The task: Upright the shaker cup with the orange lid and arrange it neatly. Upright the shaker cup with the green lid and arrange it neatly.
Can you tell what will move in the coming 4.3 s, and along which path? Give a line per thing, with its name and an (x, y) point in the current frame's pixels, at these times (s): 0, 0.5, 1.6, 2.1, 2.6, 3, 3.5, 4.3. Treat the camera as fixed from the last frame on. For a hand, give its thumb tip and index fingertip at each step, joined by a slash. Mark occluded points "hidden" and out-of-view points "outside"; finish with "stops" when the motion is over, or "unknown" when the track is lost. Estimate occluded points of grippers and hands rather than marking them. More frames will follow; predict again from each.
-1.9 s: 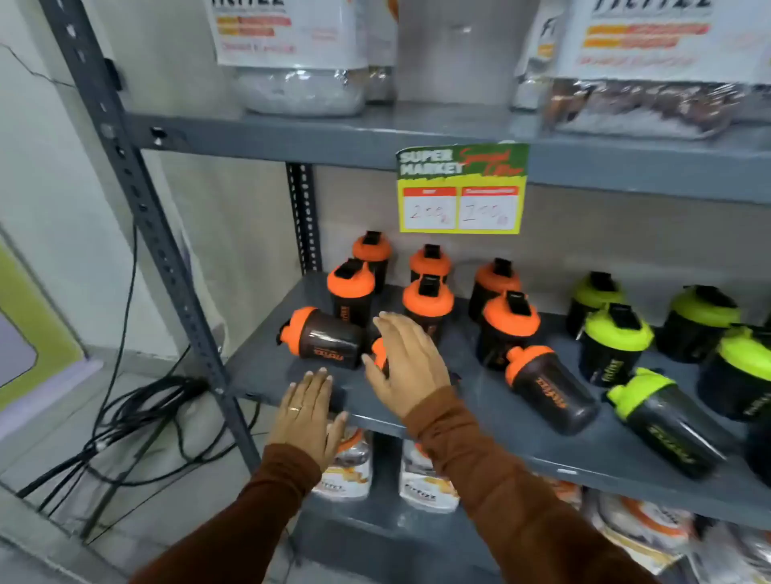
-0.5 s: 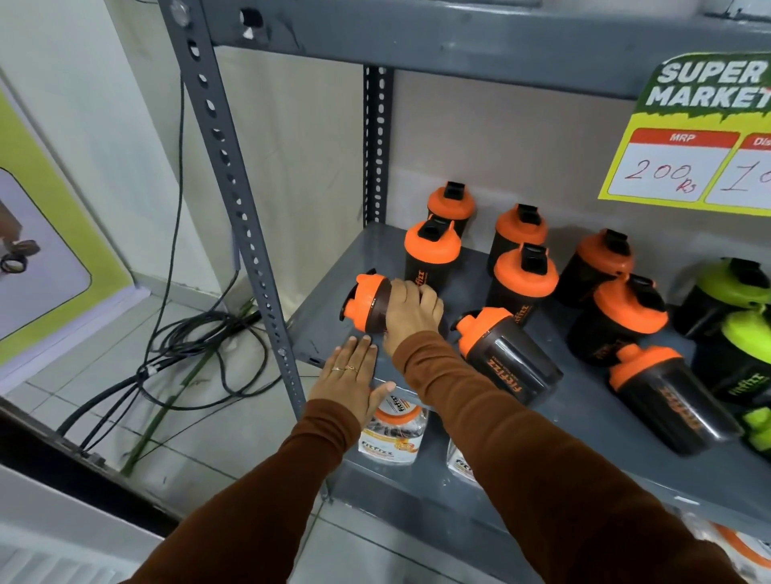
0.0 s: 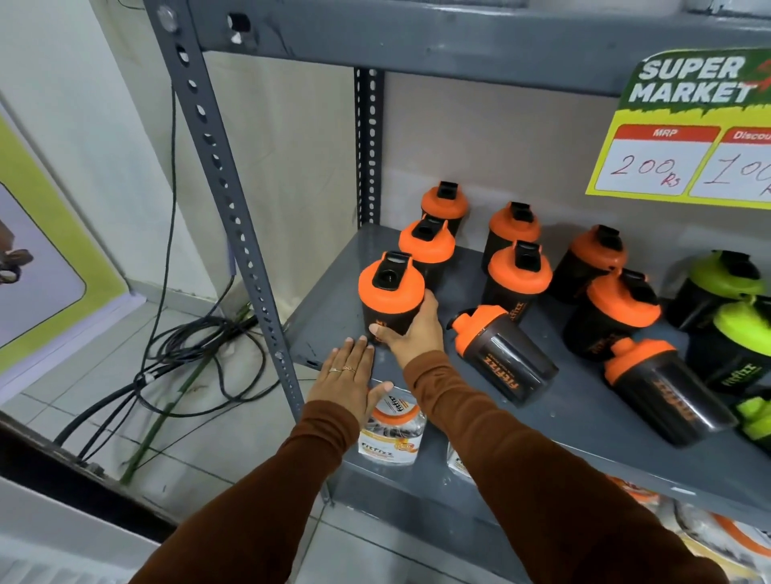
black shaker cup with orange lid: (504, 353) (504, 353) (527, 349) (513, 346) stops
black shaker cup with orange lid: (666, 390) (666, 390) (666, 390) (662, 379) (659, 379) (649, 383) (640, 388) (640, 388)
black shaker cup with green lid: (757, 421) (757, 421) (757, 421) (757, 421) (757, 421) (757, 421) (755, 422) (728, 404)
left hand: (389, 383)/(368, 338) (434, 436)/(423, 397) (463, 409)/(442, 363) (481, 412)/(438, 370) (461, 411)/(440, 367) (463, 412)/(440, 374) (702, 558)/(683, 500) (726, 500)/(706, 446)
right hand: (372, 331)/(418, 290) (444, 338)/(446, 294) (489, 385)/(567, 347) (645, 395)/(694, 358) (609, 395)/(685, 389) (597, 399)/(669, 392) (761, 459)/outside outside

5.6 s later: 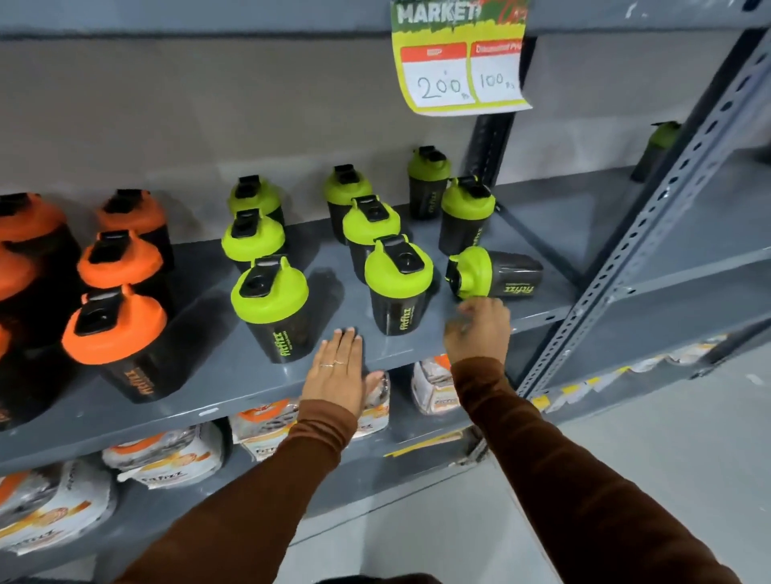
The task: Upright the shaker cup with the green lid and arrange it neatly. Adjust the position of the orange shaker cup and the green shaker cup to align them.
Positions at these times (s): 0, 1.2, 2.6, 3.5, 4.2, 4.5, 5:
black shaker cup with green lid: (494, 275) (494, 257) (499, 261) (506, 262) stops
left hand: (376, 368)/(354, 329) (371, 363)/(348, 332) (372, 358)/(349, 325) (185, 376)/(104, 392) (178, 372)/(127, 351) (177, 374)/(133, 359) (178, 379)/(131, 363)
right hand: (458, 328)/(461, 312) (478, 259)/(523, 233) (476, 298)/(505, 280) (263, 372)/(307, 317) (256, 348)/(302, 311) (256, 352)/(296, 319) (252, 360)/(298, 326)

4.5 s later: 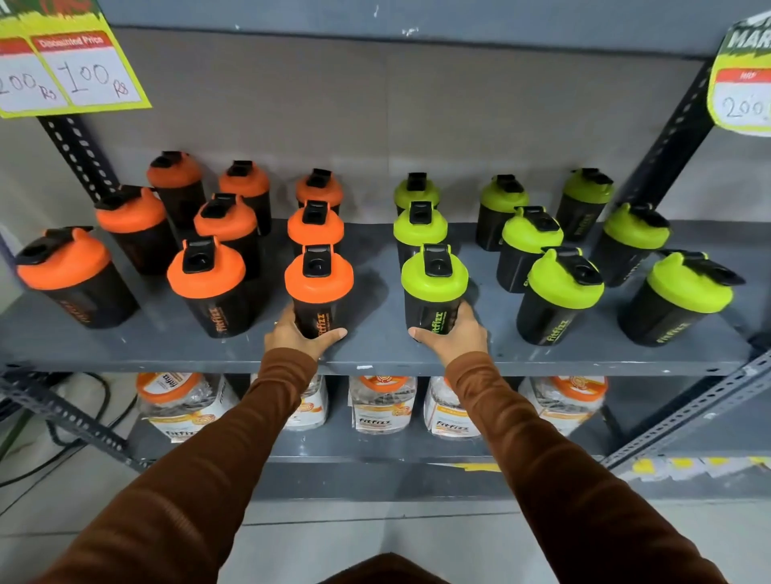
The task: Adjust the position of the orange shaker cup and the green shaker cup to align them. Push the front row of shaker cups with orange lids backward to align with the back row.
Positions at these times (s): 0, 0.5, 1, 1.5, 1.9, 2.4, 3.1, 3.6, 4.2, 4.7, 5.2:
left hand: (345, 329)/(311, 308) (346, 333)/(309, 312) (345, 345)/(310, 316) (340, 342)/(306, 315) (319, 347)/(282, 321) (117, 342)/(39, 320) (121, 316)/(89, 294) (114, 319)/(84, 302) (113, 321)/(81, 307) stops
right hand: (408, 328)/(443, 307) (405, 333)/(444, 314) (406, 339)/(444, 316) (408, 339)/(444, 315) (361, 356)/(393, 334) (183, 334)/(259, 293) (202, 331)/(253, 300) (195, 332)/(246, 304) stops

